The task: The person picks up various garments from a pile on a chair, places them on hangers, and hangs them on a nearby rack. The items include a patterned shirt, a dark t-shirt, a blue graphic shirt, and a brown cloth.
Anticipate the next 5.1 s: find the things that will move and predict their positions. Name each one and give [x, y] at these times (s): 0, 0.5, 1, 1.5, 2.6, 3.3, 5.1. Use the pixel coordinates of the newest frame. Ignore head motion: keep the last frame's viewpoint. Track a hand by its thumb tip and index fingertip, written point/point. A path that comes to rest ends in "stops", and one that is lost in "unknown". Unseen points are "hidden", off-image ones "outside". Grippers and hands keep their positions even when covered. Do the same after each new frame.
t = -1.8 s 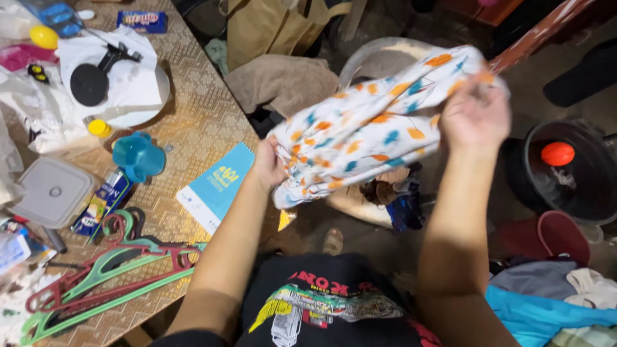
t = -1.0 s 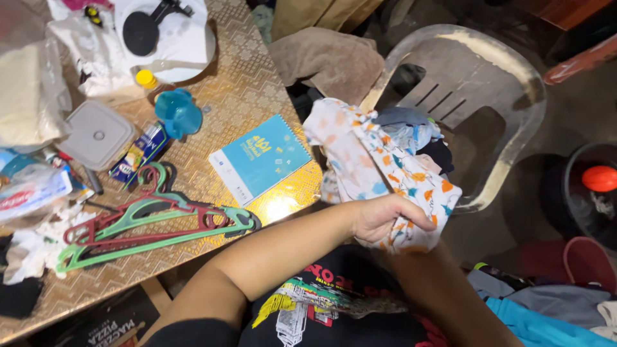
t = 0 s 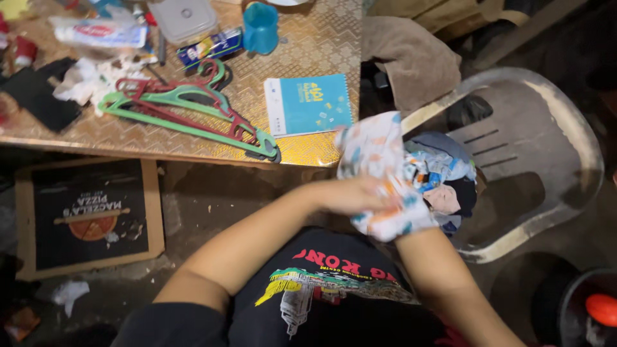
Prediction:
white garment with orange and teal leaves: [384, 173] [279, 203] [175, 175] [221, 177] [204, 199] [490, 233] outside
green plastic hanger: [188, 116] [188, 116] [188, 116] [188, 116] [167, 19] outside hidden
red plastic hanger: [188, 104] [188, 104] [172, 92] [257, 89] [272, 77] [272, 77] hidden
left hand: [394, 205]/[398, 211] [233, 181]/[241, 181] [218, 143]/[213, 146] [206, 129]/[206, 142] [240, 155]/[233, 159] [526, 174]/[523, 161] outside
right hand: [371, 167]/[368, 162] [346, 175]/[349, 178] [234, 119]/[235, 113] [293, 120]/[298, 112] [238, 70]/[237, 67] [594, 252]/[576, 227] unknown

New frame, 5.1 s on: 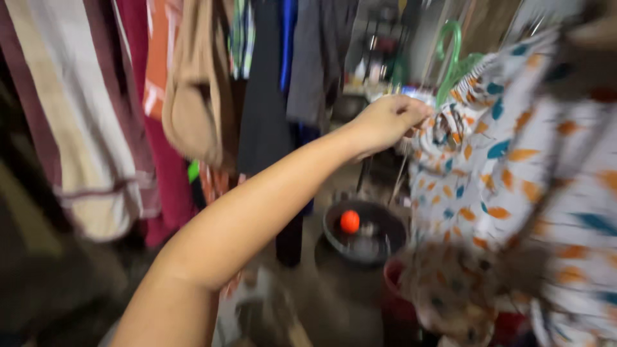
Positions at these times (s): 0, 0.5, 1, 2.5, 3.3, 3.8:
white garment with orange and teal leaves: [511, 173] [368, 70] [339, 97] hidden hidden hidden
green plastic hanger: [451, 66] outside outside hidden hidden hidden
navy-to-white gradient shorts: hidden hidden hidden [227, 341] [222, 346] outside
left hand: [424, 110]/[426, 117] outside outside outside outside/[177, 346] outside

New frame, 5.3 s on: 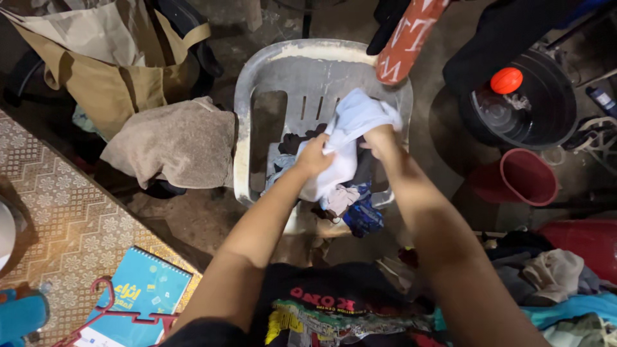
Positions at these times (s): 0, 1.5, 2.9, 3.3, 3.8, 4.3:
navy-to-white gradient shorts: [349, 135] [257, 174] [327, 176] [303, 217] [265, 199] outside
left hand: [333, 156]/[326, 134] [260, 156]/[279, 126] [279, 216]/[275, 197] [213, 251]/[221, 218] [175, 238]/[159, 224] outside
right hand: [355, 123]/[356, 116] [204, 266]/[230, 257] [420, 84]/[412, 80] [398, 124]/[409, 118] [351, 128]/[339, 118] outside

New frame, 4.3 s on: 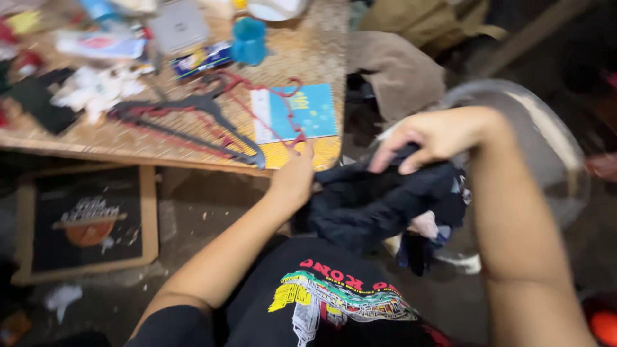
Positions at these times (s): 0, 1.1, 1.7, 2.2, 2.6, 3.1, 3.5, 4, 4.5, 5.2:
dark gray plastic hanger: [193, 120] [188, 106] outside outside outside outside outside outside outside hidden
navy-to-white gradient shorts: [381, 202] [230, 180] [419, 212] [455, 192] [511, 185] [517, 127] [498, 154] [531, 216] outside outside
left hand: [315, 181]/[312, 145] [196, 154]/[195, 151] [443, 199]/[455, 186] [501, 187]/[530, 173] [611, 178]/outside outside outside outside outside unknown
right hand: [406, 177]/[376, 167] [252, 140]/[259, 131] [526, 181]/[550, 173] outside outside [610, 194]/outside [572, 210]/[576, 190] outside outside unknown

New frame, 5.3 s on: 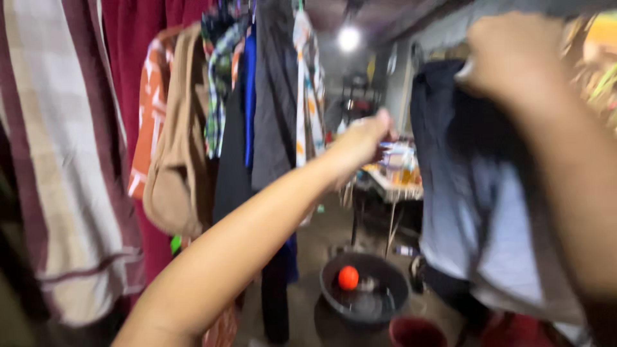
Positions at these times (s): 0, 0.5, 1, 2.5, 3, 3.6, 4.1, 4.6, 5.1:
navy-to-white gradient shorts: [487, 183] [347, 112] [307, 150] hidden hidden hidden hidden hidden hidden
left hand: [383, 119]/[392, 139] outside/[361, 19] [271, 62]/[296, 58] outside outside outside outside unknown
right hand: [471, 81]/[488, 59] [365, 21]/[372, 10] [286, 67]/[307, 30] outside outside outside outside outside outside

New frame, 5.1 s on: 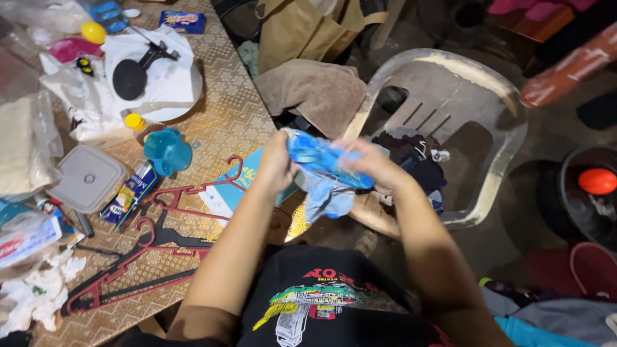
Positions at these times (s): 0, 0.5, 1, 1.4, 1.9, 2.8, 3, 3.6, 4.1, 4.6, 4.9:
red plastic hanger: [212, 198] [212, 198] [212, 198] [212, 198] [212, 198] [217, 198] [220, 198] [280, 157] [539, 93] [434, 205] [426, 199]
bright blue graphic garment: [326, 173] [332, 171] [349, 150] [333, 135] [331, 123] [341, 182] [326, 191] [335, 192] [360, 115] [381, 94] [442, 92]
left hand: [289, 131]/[298, 138] [305, 147]/[315, 151] [317, 160]/[318, 153] [302, 140]/[319, 121] [309, 102]/[313, 96] [319, 174]/[327, 171] [310, 186]/[319, 184] [338, 186]/[344, 187] [346, 110]/[364, 105] [425, 68]/[432, 70] [452, 63]/[454, 70]
right hand: [348, 153]/[340, 146] [356, 153]/[340, 155] [411, 151]/[365, 129] [416, 133]/[386, 123] [361, 103]/[356, 102] [248, 202]/[258, 196] [239, 206]/[247, 190] [269, 169]/[271, 169] [555, 96]/[542, 84] [486, 210]/[472, 200] [475, 203]/[466, 190]

